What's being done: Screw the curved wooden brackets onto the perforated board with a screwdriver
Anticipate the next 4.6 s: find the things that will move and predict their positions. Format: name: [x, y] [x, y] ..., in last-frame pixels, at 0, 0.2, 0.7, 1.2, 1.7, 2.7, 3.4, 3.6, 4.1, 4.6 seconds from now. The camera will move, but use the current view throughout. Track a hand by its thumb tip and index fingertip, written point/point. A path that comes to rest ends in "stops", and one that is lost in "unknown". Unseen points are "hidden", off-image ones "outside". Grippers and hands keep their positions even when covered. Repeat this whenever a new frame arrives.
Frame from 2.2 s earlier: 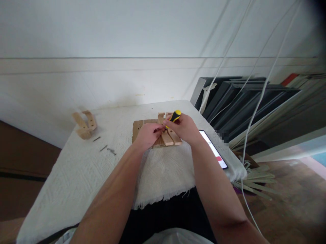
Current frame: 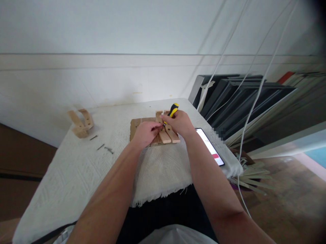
yellow and black screwdriver: [171, 114] [175, 117] [173, 116] [174, 115] [168, 113] [191, 109] [142, 100] [94, 110] [95, 135] [95, 138]
left hand: [160, 129]/[165, 127] [160, 129]/[165, 127] [160, 129]/[165, 127] [160, 129]/[164, 128] [160, 129]/[164, 129] [141, 119]/[148, 117] outside/[29, 98] outside/[25, 117] [79, 135]/[78, 134] [84, 136]/[84, 135]
right hand: [161, 117]/[170, 124] [165, 118]/[169, 124] [166, 117]/[168, 124] [165, 118]/[169, 119] [159, 112]/[166, 121] [201, 99]/[189, 107] [146, 82]/[134, 99] [91, 92]/[90, 109] [91, 127]/[87, 137] [90, 129]/[88, 137]

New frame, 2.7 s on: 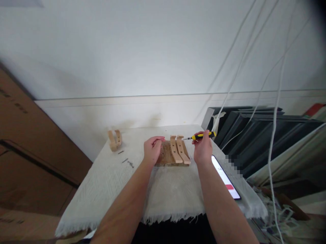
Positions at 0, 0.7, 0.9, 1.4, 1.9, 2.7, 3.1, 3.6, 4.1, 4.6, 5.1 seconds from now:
yellow and black screwdriver: [201, 136] [163, 130] [134, 133] [124, 149] [124, 151] [117, 164] [121, 154] [117, 155] [162, 138] [175, 133] [180, 134]
curved wooden bracket: [112, 141] [112, 141] [112, 141] [112, 141] [113, 143] [112, 135] [109, 138] [111, 135] [135, 132] [162, 143] [164, 145]
left hand: [160, 141]/[165, 139] [94, 126]/[103, 124] [86, 132]/[97, 134] [114, 147]/[113, 146] [117, 148]/[116, 148] [107, 147]/[103, 145] [105, 147]/[101, 146] [107, 147]/[104, 146] [134, 142]/[132, 140] [168, 156]/[162, 151] [169, 161]/[166, 150]
right hand: [208, 129]/[199, 134] [167, 121]/[158, 128] [136, 123]/[131, 132] [123, 143]/[118, 150] [123, 144]/[120, 150] [121, 166]/[119, 164] [124, 155]/[121, 155] [121, 157]/[119, 158] [162, 143]/[159, 142] [173, 135]/[173, 136] [175, 135]/[178, 138]

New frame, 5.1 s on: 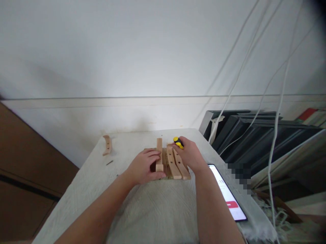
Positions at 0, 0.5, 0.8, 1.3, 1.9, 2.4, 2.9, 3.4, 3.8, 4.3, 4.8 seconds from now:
yellow and black screwdriver: [179, 143] [180, 143] [180, 142] [183, 141] [176, 145] [178, 142] [179, 141] [181, 140] [181, 140] [160, 145] [159, 141]
curved wooden bracket: [159, 155] [161, 153] [155, 151] [151, 161] [147, 166] [154, 162] [159, 161] stops
left hand: [166, 176]/[163, 161] [165, 173]/[163, 160] [144, 159]/[148, 154] [141, 152]/[142, 146] [145, 161]/[146, 159] [151, 159]/[154, 157] [155, 163]/[159, 159] stops
right hand: [173, 144]/[176, 147] [176, 144]/[178, 146] [176, 144]/[177, 146] [178, 142]/[179, 144] [171, 146]/[172, 148] [173, 143]/[174, 144] [173, 143]/[175, 144] [175, 142]/[176, 143] [174, 145]/[173, 143] [161, 148]/[161, 149] [164, 148]/[162, 147]

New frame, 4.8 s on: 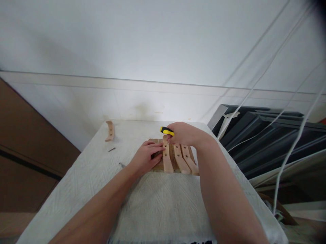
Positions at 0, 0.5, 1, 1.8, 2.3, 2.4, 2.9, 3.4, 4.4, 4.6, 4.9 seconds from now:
yellow and black screwdriver: [168, 131] [166, 133] [163, 138] [162, 138] [162, 138] [162, 138] [162, 137] [166, 136] [200, 110] [204, 109] [204, 109]
left hand: [162, 155]/[166, 150] [162, 155]/[167, 150] [162, 155]/[168, 151] [161, 155]/[168, 150] [162, 155]/[167, 153] [161, 155]/[167, 153] [161, 155]/[167, 151] [160, 154]/[167, 150] [171, 146]/[170, 146] [171, 145]/[170, 147] [165, 142]/[167, 144]
right hand: [172, 140]/[170, 138] [168, 140]/[167, 139] [165, 143]/[165, 142] [164, 142]/[164, 141] [166, 142]/[164, 141] [166, 141]/[165, 140] [166, 141]/[165, 140] [169, 141]/[169, 139] [188, 112]/[198, 121] [191, 110]/[201, 119] [191, 109]/[199, 119]

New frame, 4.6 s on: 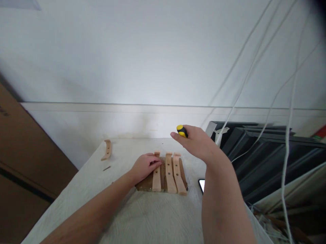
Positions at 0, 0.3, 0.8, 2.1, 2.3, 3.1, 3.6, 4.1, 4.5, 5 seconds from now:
yellow and black screwdriver: [182, 131] [183, 132] [178, 133] [161, 149] [161, 148] [163, 147] [162, 149] [162, 149] [163, 146] [160, 150]
right hand: [172, 133]/[181, 140] [172, 132]/[181, 140] [167, 135]/[177, 143] [158, 147]/[160, 147] [159, 147]/[160, 146] [161, 145]/[161, 144] [161, 148]/[156, 140] [161, 147]/[157, 140] [160, 144]/[159, 139] [159, 148]/[157, 145]

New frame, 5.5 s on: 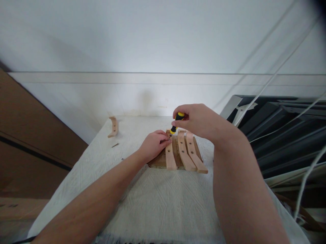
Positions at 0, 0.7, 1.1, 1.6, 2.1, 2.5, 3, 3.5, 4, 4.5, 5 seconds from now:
yellow and black screwdriver: [176, 124] [172, 124] [171, 124] [168, 123] [173, 123] [168, 123] [174, 122] [173, 123] [175, 124] stops
right hand: [175, 121]/[174, 122] [167, 117]/[169, 118] [171, 120]/[168, 121] [171, 116]/[163, 115] [171, 116]/[169, 114] [170, 116]/[164, 114] [170, 117]/[171, 116] [173, 114]/[168, 117] [174, 115]/[169, 119] [179, 116]/[175, 118] [180, 115]/[172, 113]

